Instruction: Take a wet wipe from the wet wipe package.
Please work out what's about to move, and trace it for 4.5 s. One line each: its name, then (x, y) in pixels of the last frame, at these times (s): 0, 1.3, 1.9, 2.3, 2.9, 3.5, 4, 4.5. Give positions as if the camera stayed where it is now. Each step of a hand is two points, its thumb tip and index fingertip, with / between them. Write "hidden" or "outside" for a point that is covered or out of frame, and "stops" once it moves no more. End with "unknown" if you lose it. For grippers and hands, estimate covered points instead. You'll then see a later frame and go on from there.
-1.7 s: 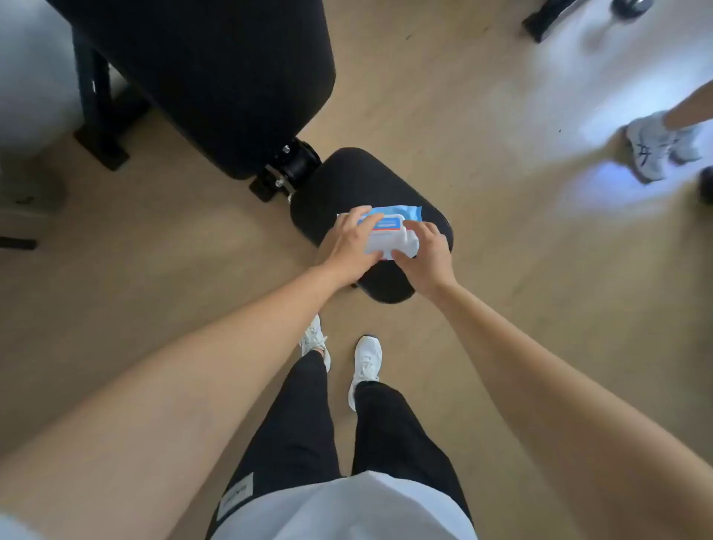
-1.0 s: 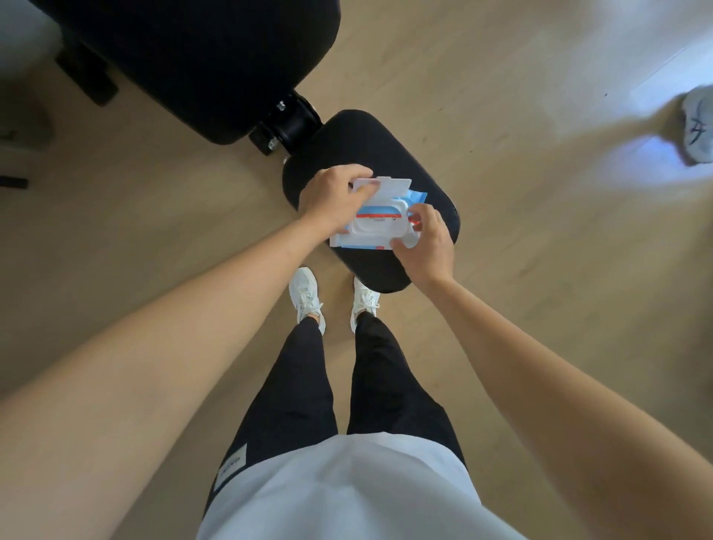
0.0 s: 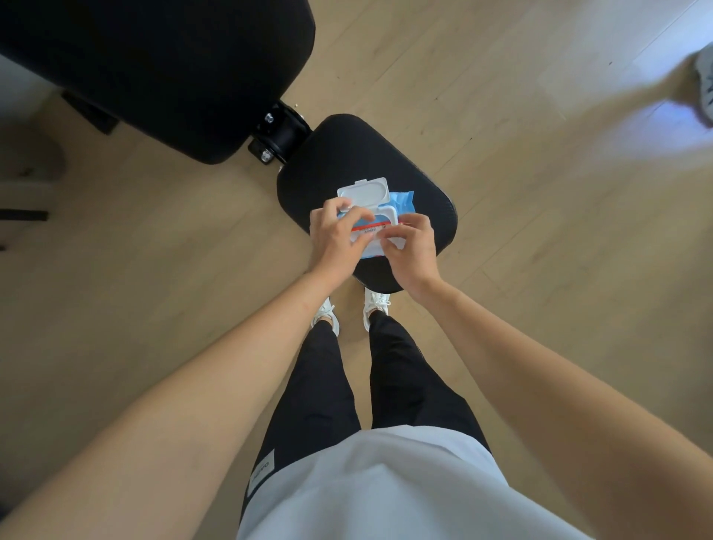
blue and white wet wipe package: (374, 225) (367, 229) (355, 229) (342, 229) (351, 228) (348, 229) (350, 228) (358, 233)
left hand: (374, 235)/(368, 216) (363, 220)/(365, 216) (322, 230)/(320, 229) (325, 236)/(324, 238) (338, 227)/(332, 216) (342, 241)/(339, 229) stops
right hand: (382, 235)/(377, 234) (379, 231)/(385, 219) (376, 226)/(380, 214) (348, 222)/(353, 223) (359, 231)/(362, 222) (355, 223)/(352, 217) (348, 235)/(358, 225) (370, 224)/(369, 228)

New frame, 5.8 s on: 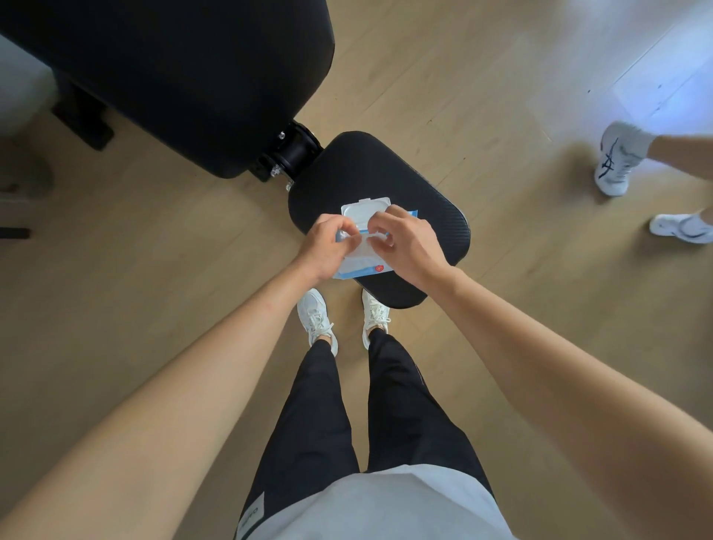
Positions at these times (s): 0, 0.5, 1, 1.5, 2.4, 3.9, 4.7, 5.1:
blue and white wet wipe package: (367, 249) (379, 249) (368, 252) (366, 256) (367, 259) (362, 252) (371, 250) (374, 231)
white wet wipe: hidden hidden (358, 241) (356, 240) (360, 235) (401, 237) (424, 239) (420, 250)
left hand: (359, 236)/(356, 235) (372, 249)/(367, 238) (347, 229)/(348, 232) (346, 236)/(351, 234) (350, 230)/(354, 233) (362, 257)/(334, 235) (360, 287)/(366, 258) (360, 259)/(385, 225)
right hand: (372, 236)/(371, 232) (393, 249)/(387, 241) (370, 255)/(371, 232) (377, 230)/(368, 228) (379, 237)/(370, 225) (373, 259)/(409, 212) (411, 242)/(419, 233) (416, 256)/(426, 240)

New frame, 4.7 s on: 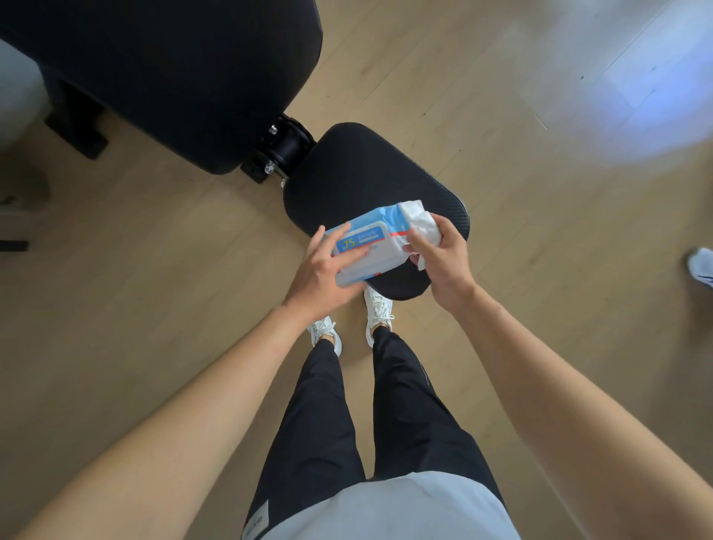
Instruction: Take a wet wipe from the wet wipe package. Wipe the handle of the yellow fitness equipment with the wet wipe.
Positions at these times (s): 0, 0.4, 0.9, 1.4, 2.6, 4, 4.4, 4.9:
blue and white wet wipe package: (369, 242) (371, 223) (369, 230) stops
white wet wipe: (422, 227) (419, 237) (383, 294) (302, 357) outside outside hidden outside
left hand: (360, 280)/(364, 249) (358, 251)/(382, 215) (363, 277)/(373, 252) (267, 349)/(282, 334) unknown
right hand: (409, 230)/(416, 221) (414, 244)/(424, 227) (382, 287)/(386, 287) (324, 347)/(347, 351) outside unknown

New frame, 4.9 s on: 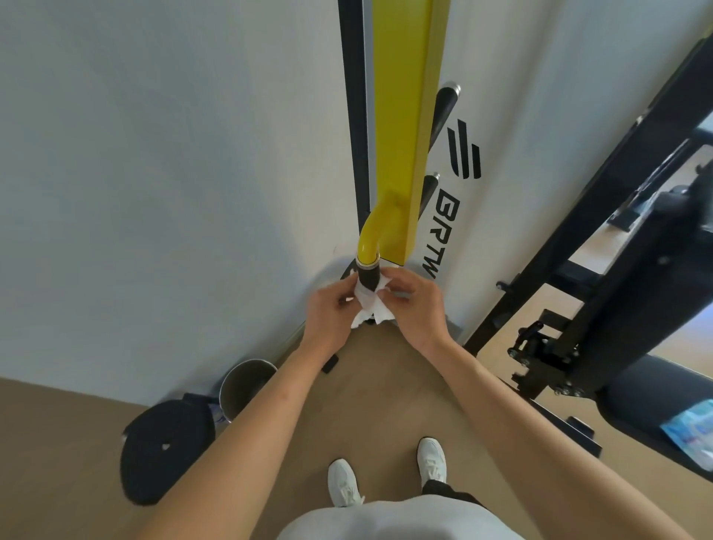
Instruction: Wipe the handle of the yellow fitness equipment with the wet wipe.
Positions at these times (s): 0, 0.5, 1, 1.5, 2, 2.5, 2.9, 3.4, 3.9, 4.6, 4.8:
white wet wipe: (374, 303) (372, 305) (368, 298) (369, 305) (389, 260) (363, 277) (355, 301) (361, 303) (365, 344) (357, 330) (336, 295)
left hand: (366, 290)/(374, 271) (378, 285)/(368, 268) (351, 244)/(355, 226) (368, 232)/(371, 220) (374, 232)/(377, 222) (359, 227)/(361, 217) (361, 227)/(362, 218) (356, 236)/(359, 221) (337, 282)/(336, 269) (342, 300)/(343, 299) (314, 281)/(314, 285)
right hand: (384, 291)/(379, 269) (374, 290)/(389, 259) (388, 281)/(388, 273) (371, 288)/(385, 277) (382, 263)/(377, 256) (363, 283)/(374, 262) (371, 287)/(368, 294) (375, 284)/(372, 293) (373, 331)/(377, 320) (387, 299)/(385, 288) (371, 266)/(379, 243)

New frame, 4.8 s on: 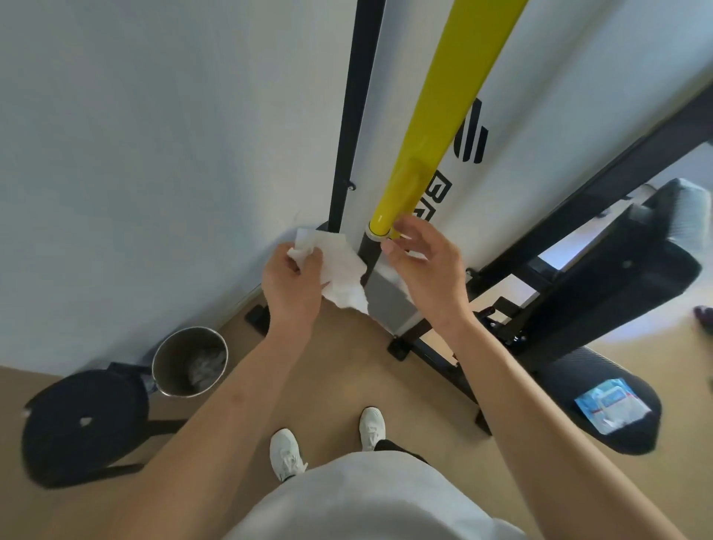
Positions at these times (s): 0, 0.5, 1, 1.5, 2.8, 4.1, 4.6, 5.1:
white wet wipe: (334, 268) (372, 286) (347, 265) (372, 270) (372, 278) (360, 296) (402, 333) (463, 323)
left hand: (311, 250)/(310, 254) (357, 270)/(361, 277) (352, 258)/(360, 245) (378, 264)/(369, 238) (386, 276)/(382, 255) (372, 284)/(369, 283) (401, 308)/(404, 308) (457, 312)/(463, 302)
right hand: (385, 241)/(393, 217) (375, 235)/(376, 228) (374, 231)/(373, 229) (384, 238)/(381, 229) (386, 242)/(389, 231) (398, 262)/(396, 234) (421, 332)/(421, 314) (519, 333)/(524, 337)

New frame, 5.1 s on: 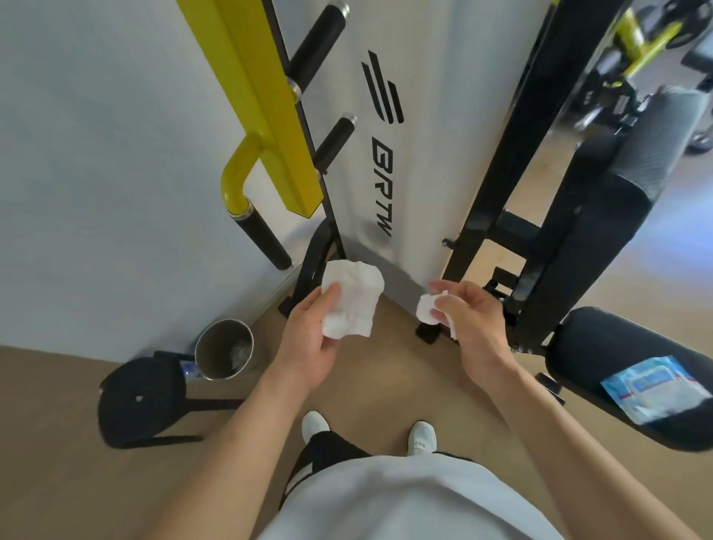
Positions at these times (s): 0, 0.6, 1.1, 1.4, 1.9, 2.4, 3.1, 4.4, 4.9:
white wet wipe: (351, 297) (374, 266) (373, 238) (386, 236) (372, 228) (416, 242) (391, 240) (387, 207) (333, 170)
white wet wipe: (432, 310) (419, 260) (418, 250) (441, 226) (439, 256) hidden hidden hidden hidden
left hand: (341, 286)/(352, 275) (366, 257)/(353, 243) (349, 223)/(353, 224) (357, 217)/(361, 219) (351, 216)/(348, 209) (398, 232)/(412, 235) (366, 225)/(369, 230) (322, 207)/(324, 199) (259, 153)/(238, 154)
right hand: (434, 304)/(439, 308) (391, 252)/(389, 254) (395, 226)/(407, 228) (409, 228)/(418, 229) (420, 233)/(416, 225) (428, 219)/(418, 232) (438, 224)/(431, 214) (395, 200)/(396, 186) (337, 162)/(328, 153)

